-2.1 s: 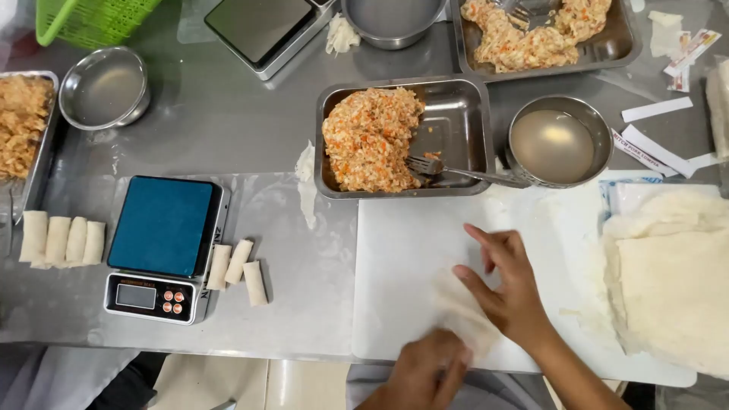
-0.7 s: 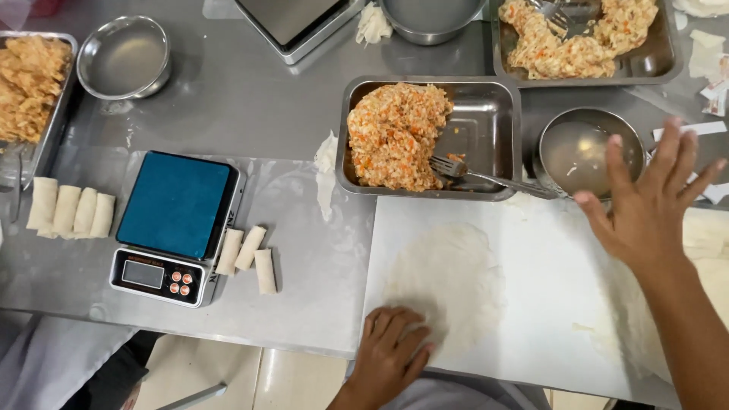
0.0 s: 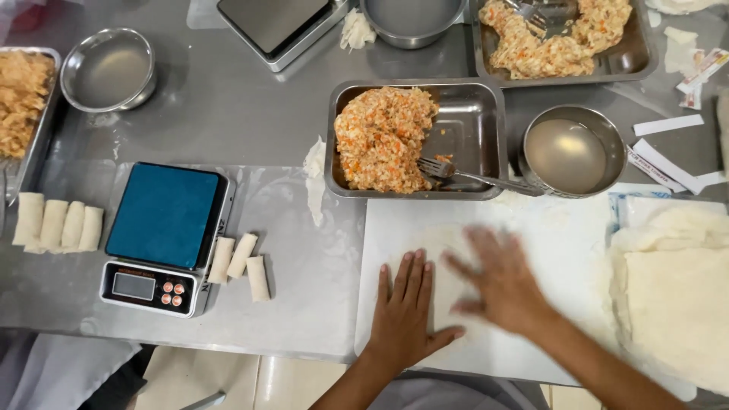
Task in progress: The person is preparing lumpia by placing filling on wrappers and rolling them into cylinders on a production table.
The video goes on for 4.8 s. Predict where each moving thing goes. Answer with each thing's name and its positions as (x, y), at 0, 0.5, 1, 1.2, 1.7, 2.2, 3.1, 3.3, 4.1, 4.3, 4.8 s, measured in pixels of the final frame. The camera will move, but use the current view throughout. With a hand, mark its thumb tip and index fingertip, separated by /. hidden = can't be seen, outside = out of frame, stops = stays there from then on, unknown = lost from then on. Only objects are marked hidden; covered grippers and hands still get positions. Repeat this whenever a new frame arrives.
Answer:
metal fork: (478, 179) (478, 179) (492, 137) (469, 178) (476, 167) (478, 164) (506, 313) (484, 321) (498, 165) (461, 166) (497, 264)
left hand: (466, 331)/(430, 263) (470, 331)/(420, 258) (453, 318)/(433, 277) (448, 318)/(430, 282) (440, 308)/(427, 276) (439, 306)/(424, 277) (434, 350)/(403, 292) (434, 350)/(411, 292) (433, 350)/(415, 299) (435, 349)/(415, 298) (435, 349)/(413, 348)
right hand: (456, 310)/(447, 256) (439, 279)/(436, 229) (528, 150)/(521, 159) (469, 181)/(464, 186) (487, 168)/(478, 171) (484, 168)/(480, 170) (515, 315)/(534, 323) (485, 324)/(497, 330) (496, 160)/(522, 177) (451, 164)/(479, 182) (507, 268)/(515, 274)

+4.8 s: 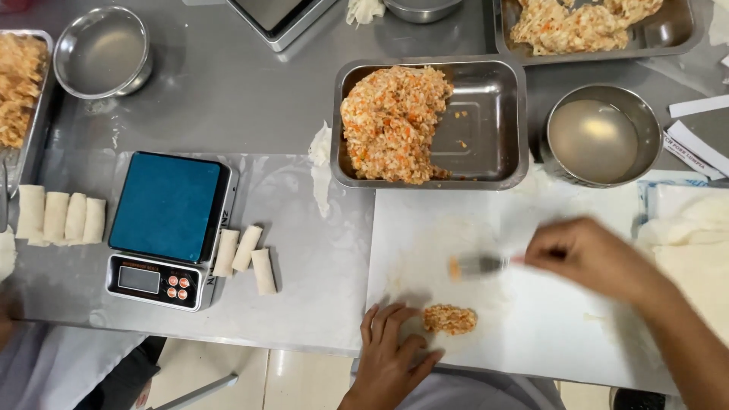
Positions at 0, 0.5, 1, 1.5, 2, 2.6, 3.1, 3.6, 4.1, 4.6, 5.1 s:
lumpia wrapper: (447, 282) (451, 286) (448, 265) (449, 268) (448, 269) (438, 263) (451, 262) stops
metal fork: (510, 262) (492, 165) (489, 159) stops
left hand: (444, 351)/(421, 348) (432, 339)/(433, 335) (435, 305)/(445, 301) (405, 313)/(418, 292) (403, 310)/(419, 291) (401, 307)/(407, 298) (447, 305)/(449, 301) (453, 305)/(453, 291) (456, 306)/(450, 294) (460, 306)/(446, 293) (430, 299)/(435, 290)
right hand: (521, 266)/(530, 273) (519, 176)/(500, 169) (453, 319)/(450, 289) (486, 319)/(476, 292) (503, 310)/(477, 298) (447, 305)/(435, 293) (535, 222)/(541, 194) (460, 285)/(457, 231) (459, 261)/(445, 210) (434, 254)/(429, 211) (450, 302)/(453, 292)

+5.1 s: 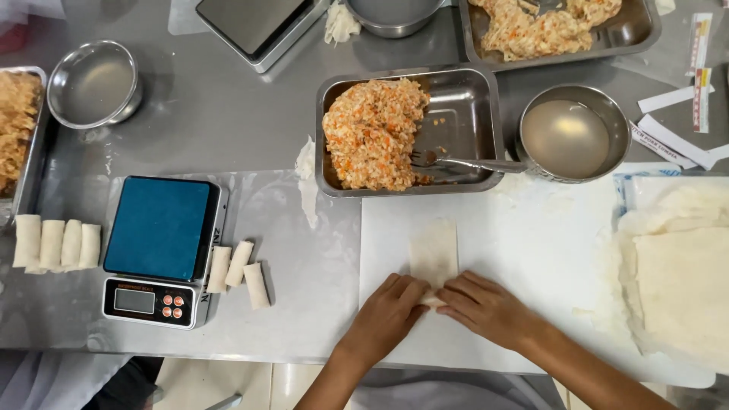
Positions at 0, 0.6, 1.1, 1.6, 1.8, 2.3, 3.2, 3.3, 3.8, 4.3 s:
lumpia wrapper: (434, 264) (432, 252) (433, 248) (427, 253) (429, 244) (426, 236) (355, 257) (316, 263) (261, 257) (261, 257)
left hand: (418, 305)/(423, 296) (425, 288)/(428, 277) (414, 255)/(412, 260) (413, 252)/(416, 251) (409, 239)/(409, 239) (414, 242)/(417, 228) (365, 241)/(371, 231) (332, 250)/(316, 240) (330, 289)/(294, 260) (414, 298)/(404, 264)
right hand: (437, 307)/(440, 297) (451, 295)/(433, 280) (442, 278)/(435, 271) (441, 252)/(434, 246) (439, 240)/(435, 237) (442, 241)/(434, 229) (402, 293)/(384, 262) (406, 311)/(390, 275) (632, 291)/(686, 263) unknown

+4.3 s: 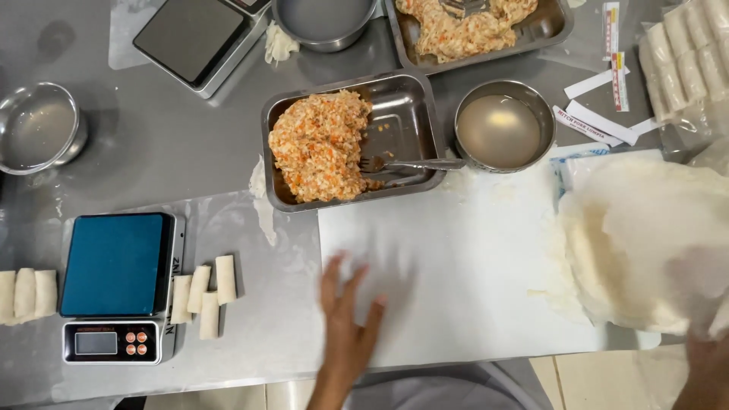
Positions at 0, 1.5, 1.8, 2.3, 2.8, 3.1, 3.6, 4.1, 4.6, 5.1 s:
lumpia wrapper: hidden (396, 291) (396, 286) (379, 288) (385, 322) (423, 307) (409, 322) (405, 290) (393, 330) (389, 292)
left hand: (380, 299)/(366, 267) (407, 293)/(385, 249) (399, 286)/(373, 245) (334, 289)/(331, 287) (366, 291)/(361, 257) (351, 291)/(353, 280) (335, 288)/(339, 287) (355, 288)/(348, 273) (321, 289)/(322, 281) (393, 307)/(375, 272)

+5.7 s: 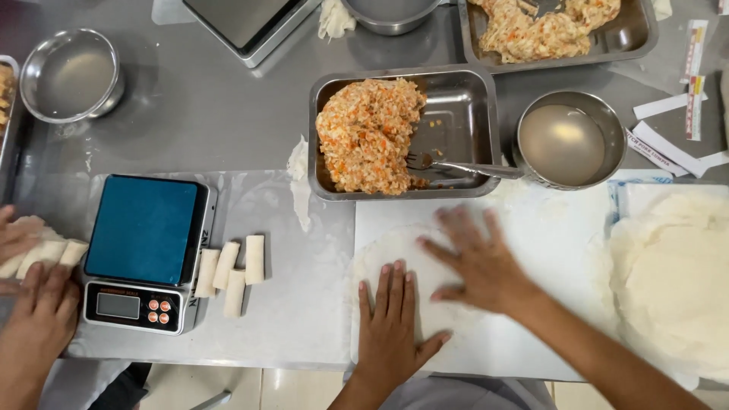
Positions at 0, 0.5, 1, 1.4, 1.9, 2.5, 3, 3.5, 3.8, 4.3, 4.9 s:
metal fork: (464, 166) (464, 166) (464, 166) (464, 166) (478, 130) (468, 163) (476, 170) (495, 306) (481, 317) (457, 308) (463, 185)
left hand: (452, 334)/(410, 274) (455, 342)/(429, 281) (412, 328)/(412, 317) (423, 330)/(370, 276) (426, 343)/(385, 280) (422, 335)/(381, 297) (408, 327)/(383, 302) (420, 357)/(383, 312) (420, 359)/(388, 314) (420, 359)/(391, 325) (405, 352)/(404, 347)
right hand: (428, 305)/(418, 244) (515, 234)/(531, 177) (458, 264)/(470, 189) (397, 275)/(392, 217) (495, 140)/(487, 144) (476, 168)/(478, 167) (481, 179)/(477, 179) (497, 309)/(517, 316) (484, 319)/(511, 326) (466, 312)/(480, 312) (433, 194)/(426, 189)

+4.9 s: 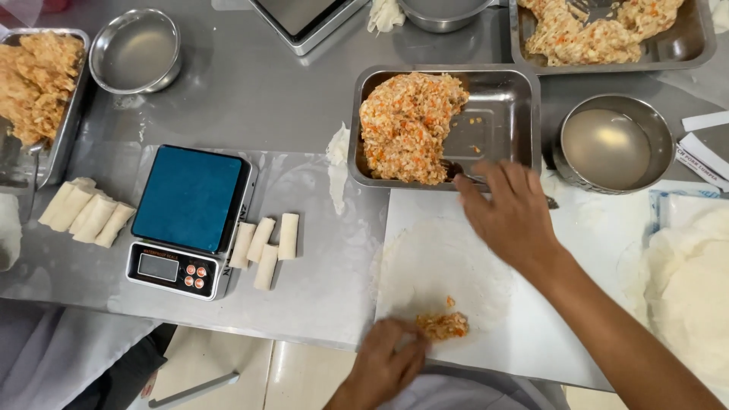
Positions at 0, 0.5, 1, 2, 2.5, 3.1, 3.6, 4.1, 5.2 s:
lumpia wrapper: (444, 287) (446, 269) (443, 266) (420, 266) (442, 266) (443, 265) (442, 269) (447, 268) (444, 250)
left hand: (424, 343)/(423, 338) (425, 317)/(436, 307) (397, 312)/(411, 300) (381, 312)/(387, 307) (444, 315)/(447, 301) (447, 313)/(448, 293) (452, 314)/(449, 285) (459, 315)/(447, 287) (426, 265)/(424, 268)
right hand: (466, 190)/(460, 184) (454, 322)/(443, 305) (486, 318)/(469, 300) (450, 305)/(433, 294) (537, 236)/(541, 215) (457, 280)/(451, 228) (443, 262)/(433, 212) (438, 272)/(431, 212) (453, 269)/(445, 264)

